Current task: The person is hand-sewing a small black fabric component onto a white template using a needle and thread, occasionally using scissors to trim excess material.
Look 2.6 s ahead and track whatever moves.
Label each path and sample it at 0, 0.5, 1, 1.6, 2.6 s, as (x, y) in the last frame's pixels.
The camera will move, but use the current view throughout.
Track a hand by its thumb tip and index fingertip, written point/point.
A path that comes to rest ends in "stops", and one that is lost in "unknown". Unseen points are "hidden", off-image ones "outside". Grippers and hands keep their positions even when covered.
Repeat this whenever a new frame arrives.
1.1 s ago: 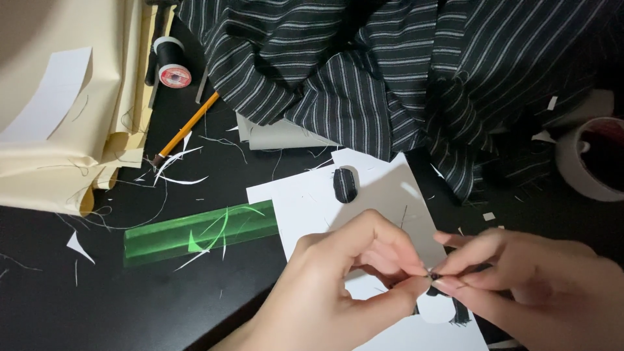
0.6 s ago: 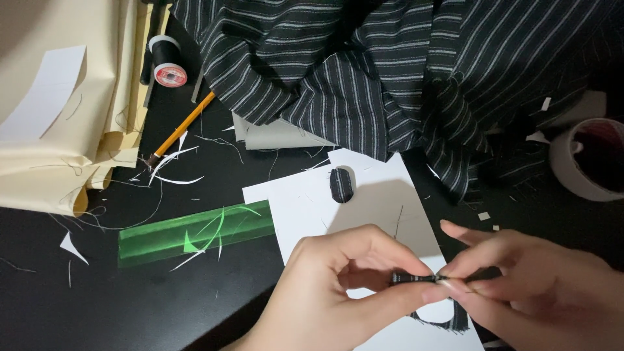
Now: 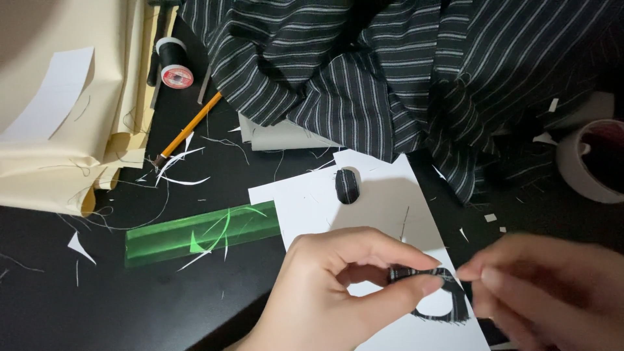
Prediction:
small black striped fabric piece: (415, 274) (420, 280) (419, 282) (417, 280) (456, 303)
sewing needle with thread: (464, 291) (464, 296) (492, 235) (456, 288) hidden
left hand: (435, 283)/(434, 265) (439, 284)/(435, 269) (441, 287)/(436, 273) (437, 285)/(433, 270) (471, 295)/(465, 312)
right hand: (487, 276)/(458, 283) (487, 300)/(467, 302) (510, 244)/(492, 263) (482, 291)/(493, 324) (474, 306)/(467, 296)

